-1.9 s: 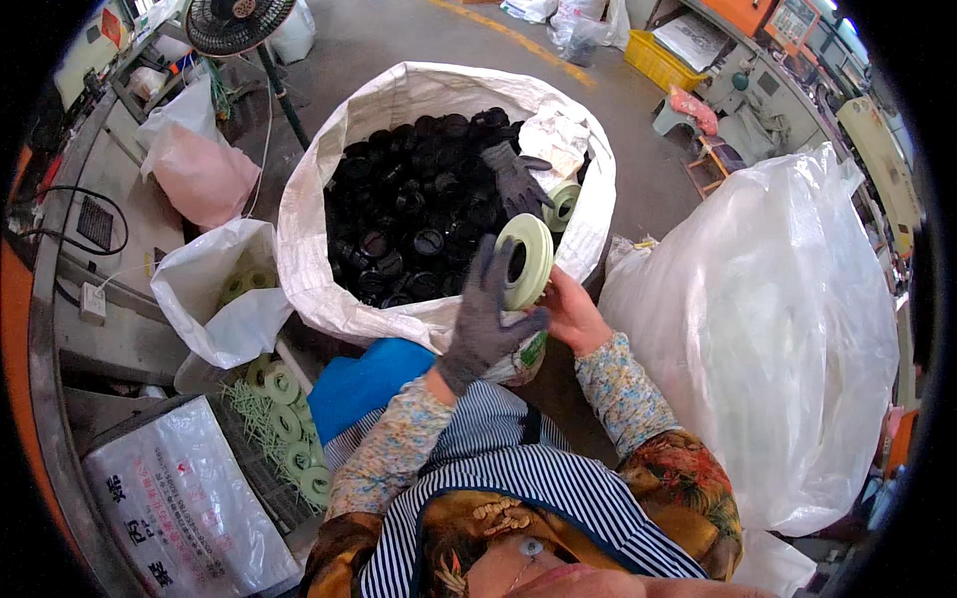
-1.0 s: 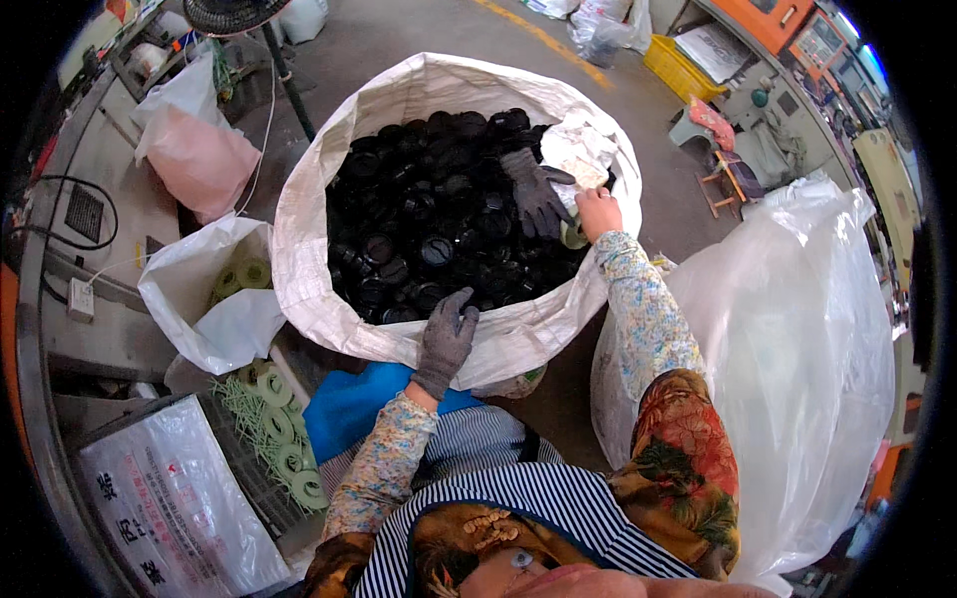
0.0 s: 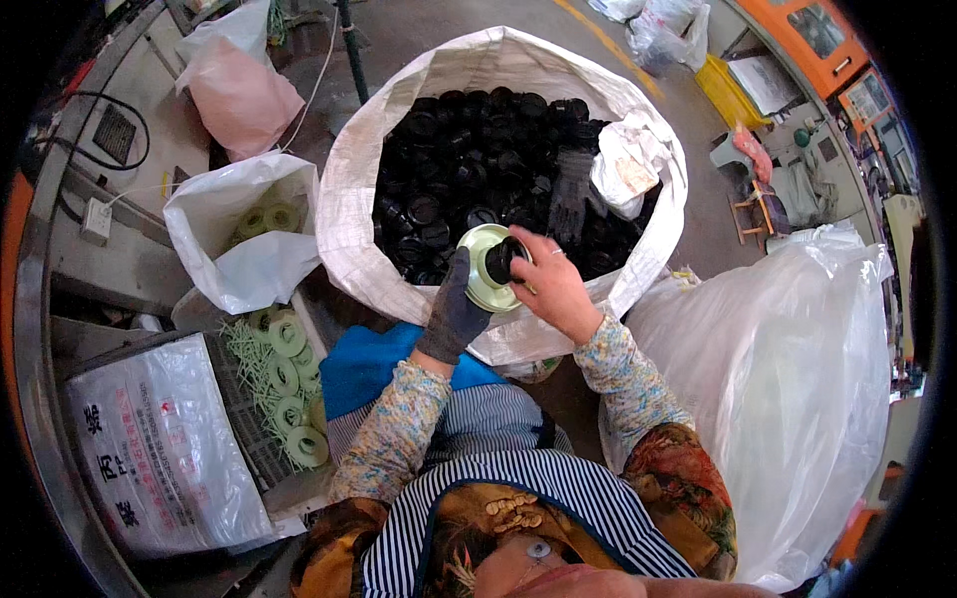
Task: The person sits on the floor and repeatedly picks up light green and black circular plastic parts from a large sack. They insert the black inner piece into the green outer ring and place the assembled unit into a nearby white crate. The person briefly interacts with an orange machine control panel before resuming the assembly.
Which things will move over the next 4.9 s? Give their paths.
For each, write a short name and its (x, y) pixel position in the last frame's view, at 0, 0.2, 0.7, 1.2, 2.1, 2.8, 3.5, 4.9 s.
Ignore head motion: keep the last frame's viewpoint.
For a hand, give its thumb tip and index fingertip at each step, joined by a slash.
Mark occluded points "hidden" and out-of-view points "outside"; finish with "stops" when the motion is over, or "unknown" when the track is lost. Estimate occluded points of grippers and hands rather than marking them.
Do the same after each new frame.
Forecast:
light green plastic ring: (490, 268) (487, 273) (488, 288) (490, 279) hidden hidden hidden hidden
black plastic cap: (504, 262) (503, 274) (506, 291) (513, 277) hidden hidden hidden hidden
pair of light green rings: (307, 446) (307, 446) (307, 446) (307, 446) (343, 409) (377, 422) (325, 360) (527, 160)
bunch of light green rings: hidden hidden hidden hidden (306, 445) (306, 445) (306, 445) (331, 451)
bunch of light green rings: hidden hidden hidden hidden (291, 342) (291, 342) (291, 342) (328, 366)
left hand: (493, 282)/(476, 248) (477, 280)/(478, 256) (485, 307)/(478, 267) (489, 296)/(506, 263) (328, 417)/(306, 407) (356, 421)/(347, 407) (289, 387)/(281, 366) (319, 453)/(313, 446)
right hand: (518, 282)/(523, 268) (516, 299)/(519, 289) (525, 315)/(521, 313) (516, 285)/(524, 251) (501, 330)/(461, 328) (344, 351)/(353, 347) (342, 403)/(342, 392) (319, 346)/(310, 339)

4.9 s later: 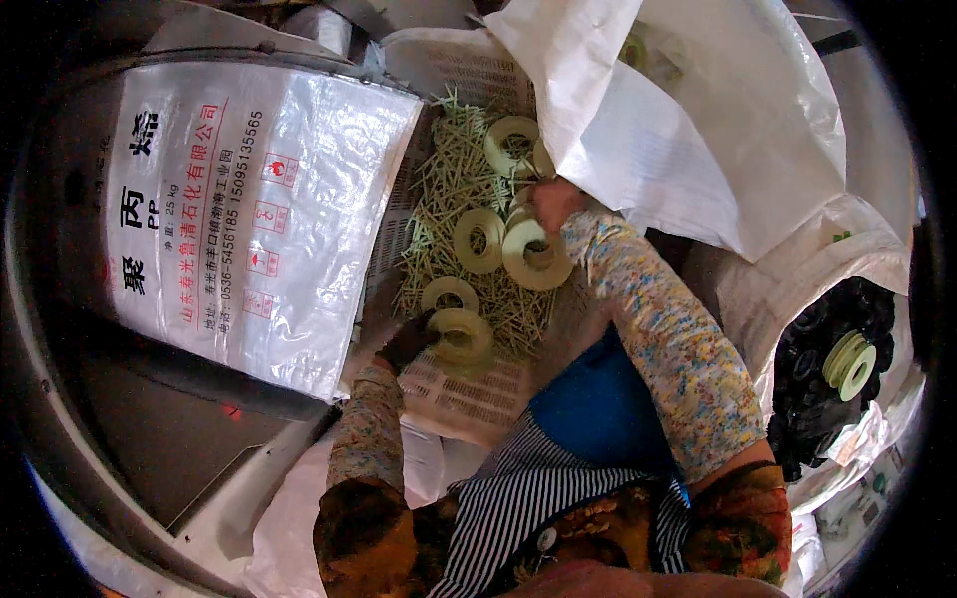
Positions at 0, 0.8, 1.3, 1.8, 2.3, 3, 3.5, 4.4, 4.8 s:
bunch of light green rings: (459, 339) (509, 352) (520, 303) (505, 345) hidden hidden hidden hidden hidden
bunch of light green rings: (535, 251) (534, 262) (555, 265) (565, 299) (854, 422) hidden hidden hidden hidden
pair of light green rings: (450, 300) (450, 300) (450, 300) (450, 300) (450, 300) (480, 266) (510, 250) (444, 277) (801, 580)
bunch of light green rings: (522, 148) (522, 148) (522, 148) (522, 148) (522, 148) (531, 160) (529, 181) (515, 224) hidden
left hand: (444, 331)/(440, 309) (503, 356)/(501, 328) (493, 315)/(484, 284) (519, 312)/(503, 258) (738, 379)/(757, 314) (476, 264)/(467, 256) (515, 246)/(505, 238) (413, 291)/(428, 267) (787, 448)/(816, 388)
right hand: (547, 224)/(542, 203) (515, 258)/(510, 209) (528, 263)/(514, 208) (563, 309)/(528, 232) (876, 435)/(906, 374) (559, 171)/(558, 144) (535, 173)/(536, 151) (525, 231)/(515, 212) (821, 496)/(869, 446)

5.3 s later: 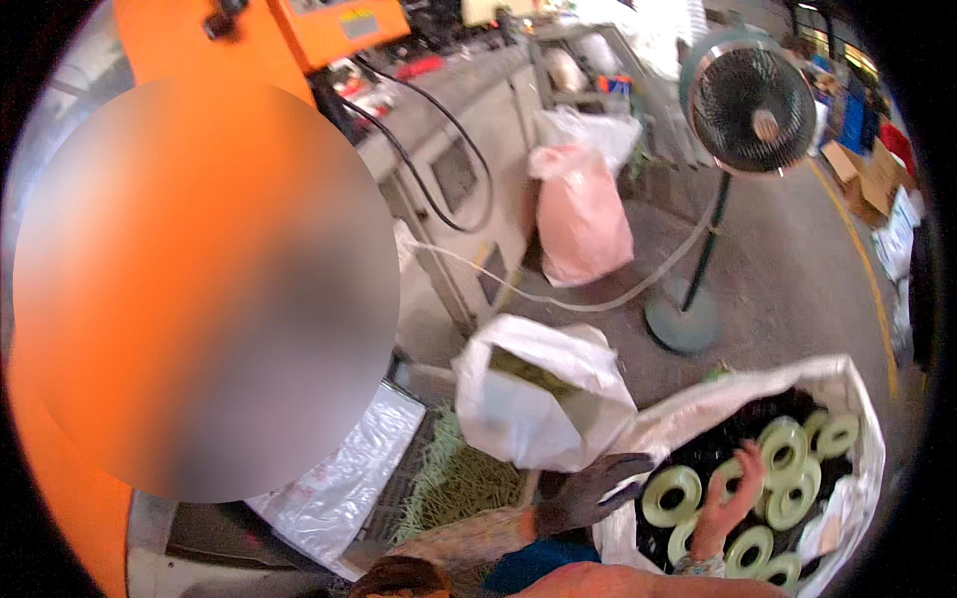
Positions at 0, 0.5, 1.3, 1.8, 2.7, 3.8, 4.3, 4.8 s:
light green plastic ring: hidden hidden hidden hidden hidden (497, 477) (514, 508) (557, 575)
right hand: (723, 476)/(748, 453) (383, 101)/(369, 20) outside (287, 133)/(276, 141) (410, 258)/(405, 269) (677, 563)/(678, 554) (700, 446)/(703, 438) outside/(612, 597)

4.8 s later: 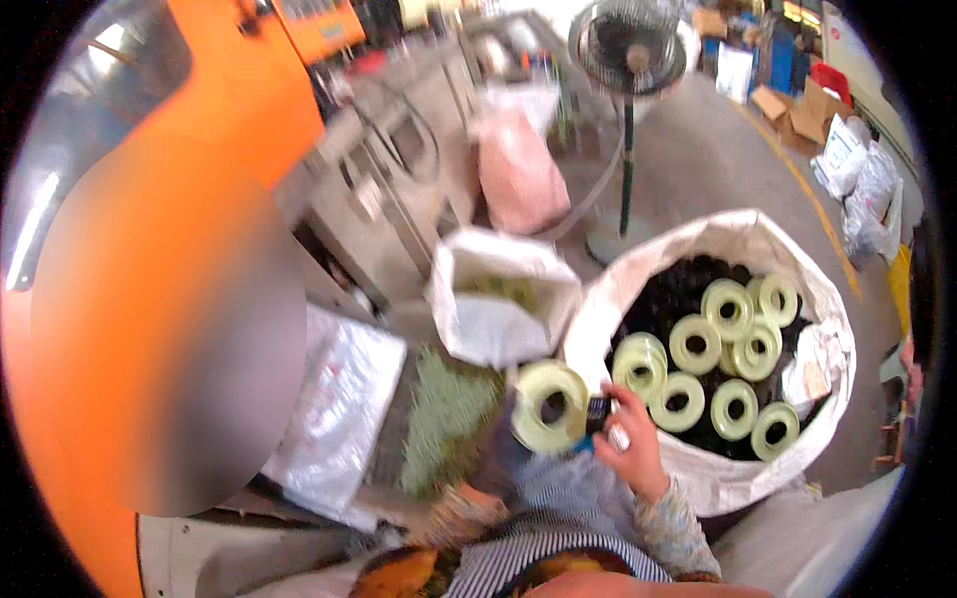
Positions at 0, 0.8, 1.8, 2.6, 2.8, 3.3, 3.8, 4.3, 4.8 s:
light green plastic ring: (550, 407) (667, 446) hidden hidden hidden hidden hidden hidden hidden
black plastic cap: (600, 413) (672, 456) hidden hidden hidden hidden hidden hidden hidden
light green plastic ring: (676, 402) (676, 402) (676, 402) (696, 407) (694, 425) (698, 461) (710, 458) hidden hidden
black plastic cap: hidden hidden hidden (731, 421) (710, 433) (707, 468) (708, 457) hidden hidden
left hand: (553, 416)/(547, 377) (653, 458)/(670, 420) (657, 439)/(662, 411) (683, 406)/(688, 382) (684, 437)/(693, 399) (686, 469)/(699, 424) (651, 459)/(664, 422) (635, 366)/(617, 340) (643, 374)/(631, 360)
right hand: (595, 439)/(609, 428) (654, 478)/(687, 435) (862, 506)/(858, 443) (716, 438)/(726, 436) (699, 453)/(720, 438) (685, 488)/(726, 444) (733, 465)/(715, 448) (723, 429)/(726, 409) (669, 417)/(680, 408)

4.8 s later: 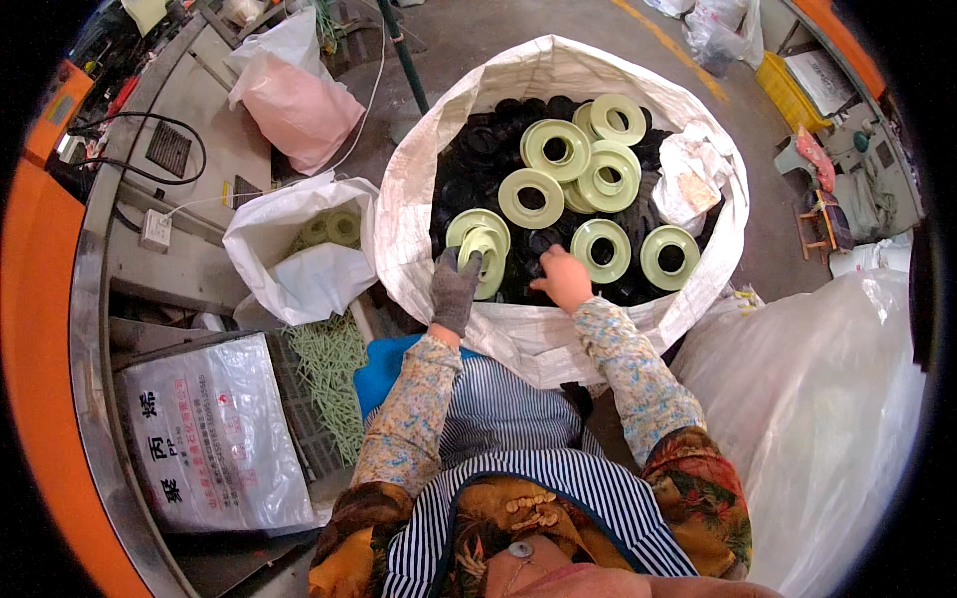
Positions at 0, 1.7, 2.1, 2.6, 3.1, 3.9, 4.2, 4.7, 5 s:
light green plastic ring: (477, 235) (477, 235) (491, 245) (535, 272) (552, 281) (576, 326) (582, 327) (590, 331) (583, 323)
black plastic cap: hidden hidden hidden (556, 275) (592, 302) (579, 308) (584, 311) (591, 312) (585, 304)
left hand: (482, 258)/(465, 248) (465, 242)/(445, 228) (477, 243)/(449, 226) (534, 276)/(518, 256) (541, 282)/(524, 254) (566, 310)/(559, 257) (571, 319)/(566, 261) (573, 325)/(571, 263) (574, 310)/(566, 258)
right hand: (537, 286)/(545, 272) (585, 285)/(590, 272) (565, 292)/(571, 287) (549, 293)/(564, 277) (575, 319)/(602, 289) (570, 336)/(583, 284) (579, 336)/(583, 288) (581, 339)/(595, 285) (569, 332)/(597, 272)

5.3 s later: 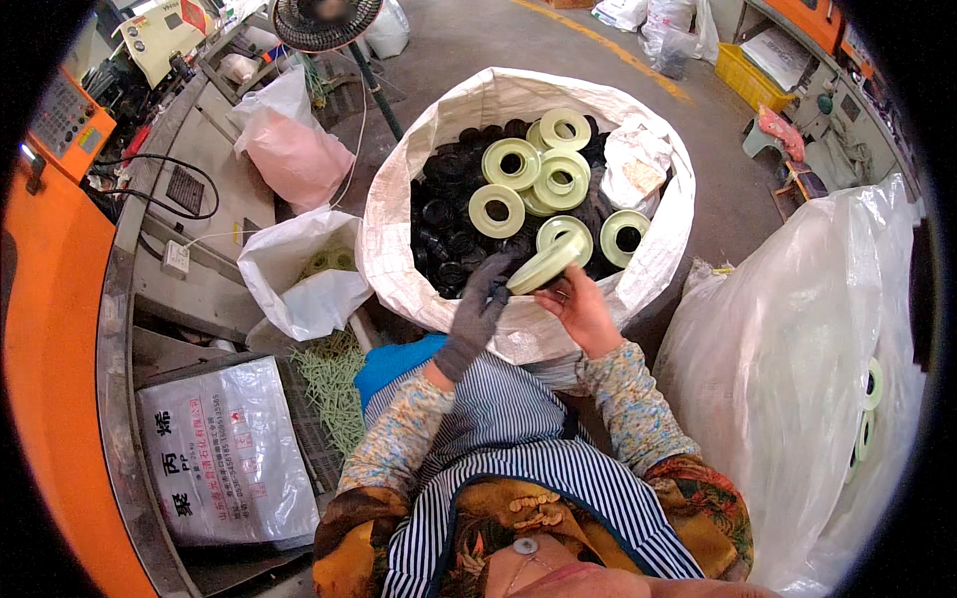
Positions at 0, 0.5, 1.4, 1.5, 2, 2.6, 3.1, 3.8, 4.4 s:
light green plastic ring: (496, 211) (496, 211) (501, 248) (501, 258) (510, 275) (541, 269) hidden hidden hidden
black plastic cap: hidden hidden (534, 253) (515, 258) (528, 277) (540, 270) hidden hidden hidden
light green plastic ring: (565, 238) (565, 238) (565, 238) (565, 238) (565, 238) (565, 238) (565, 238) (565, 238) (490, 256)
left hand: (500, 291)/(495, 267) (479, 238)/(466, 225) (490, 258)/(481, 226) (501, 282)/(481, 234) (499, 271)/(499, 239) (504, 321)/(491, 272) (556, 273)/(560, 251) (514, 271)/(515, 261) (501, 262)/(497, 254)
right hand: (568, 262)/(548, 262) (567, 252)/(561, 247) (528, 277)/(538, 265) (518, 282)/(526, 253) (521, 302)/(537, 251) (569, 268)/(546, 259) (701, 211)/(654, 189) (514, 280)/(514, 265) (553, 246)/(554, 237)

